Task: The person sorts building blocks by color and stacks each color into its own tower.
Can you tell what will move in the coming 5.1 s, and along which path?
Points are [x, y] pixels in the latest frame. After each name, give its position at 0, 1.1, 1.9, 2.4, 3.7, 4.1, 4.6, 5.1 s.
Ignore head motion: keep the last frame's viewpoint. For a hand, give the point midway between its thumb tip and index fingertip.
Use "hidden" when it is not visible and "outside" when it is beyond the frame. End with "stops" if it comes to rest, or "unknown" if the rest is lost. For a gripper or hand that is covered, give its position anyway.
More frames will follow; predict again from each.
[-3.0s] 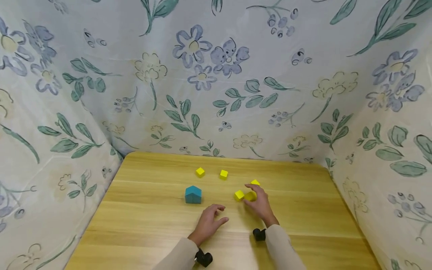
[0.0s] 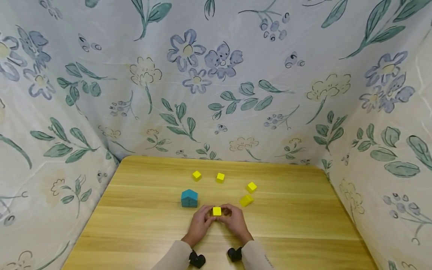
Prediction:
right hand: [220, 214] [220, 216] [253, 193] [260, 186] [257, 189] [257, 189] [258, 189] [253, 192]

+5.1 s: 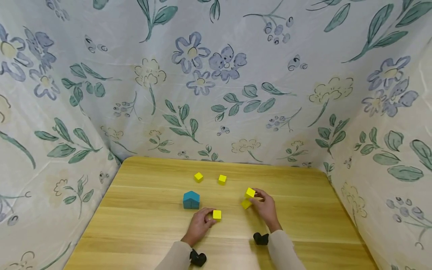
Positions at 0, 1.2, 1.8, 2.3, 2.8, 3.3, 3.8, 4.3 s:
yellow cube: [250, 194] [228, 215] stops
right hand: [255, 194] [232, 216] [230, 217] [229, 217] [230, 215] [237, 196] [235, 183] [230, 179]

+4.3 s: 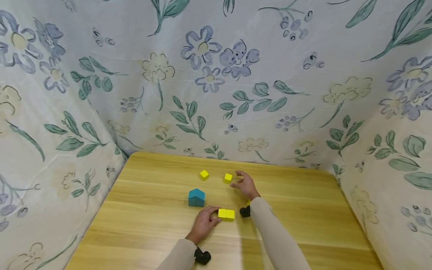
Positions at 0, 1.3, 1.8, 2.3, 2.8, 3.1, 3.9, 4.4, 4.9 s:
yellow cube: [227, 178] [228, 179] [229, 178] [228, 179] [229, 183] [229, 189] [225, 207] [223, 210] [223, 210]
right hand: [236, 179] [232, 181] [233, 180] [232, 180] [232, 185] [232, 190] [228, 208] [226, 212] [227, 213]

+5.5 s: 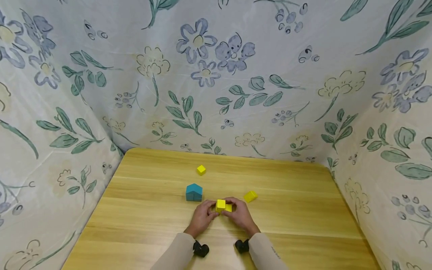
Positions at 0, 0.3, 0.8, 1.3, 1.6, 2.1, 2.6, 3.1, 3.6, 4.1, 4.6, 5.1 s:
yellow cube: [201, 170] [201, 170] [201, 170] [201, 170] [201, 170] [201, 170] [201, 170] [203, 172] [203, 171] [202, 160] [211, 161] [223, 179]
right hand: [224, 207] [225, 207] [231, 201] [231, 183] [222, 170] [207, 165] [203, 172] [205, 174] [207, 173] [205, 162] [213, 162] [225, 179]

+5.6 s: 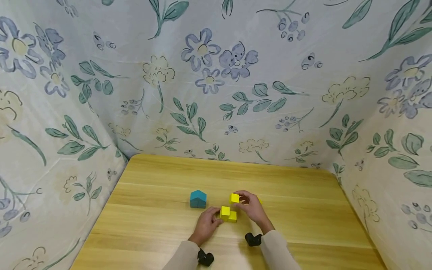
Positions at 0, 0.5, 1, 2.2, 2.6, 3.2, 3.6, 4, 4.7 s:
yellow cube: [235, 199] [236, 208] [234, 211] stops
right hand: [236, 199] [238, 208] [236, 212] [235, 213] [244, 210] [262, 201] [260, 203] stops

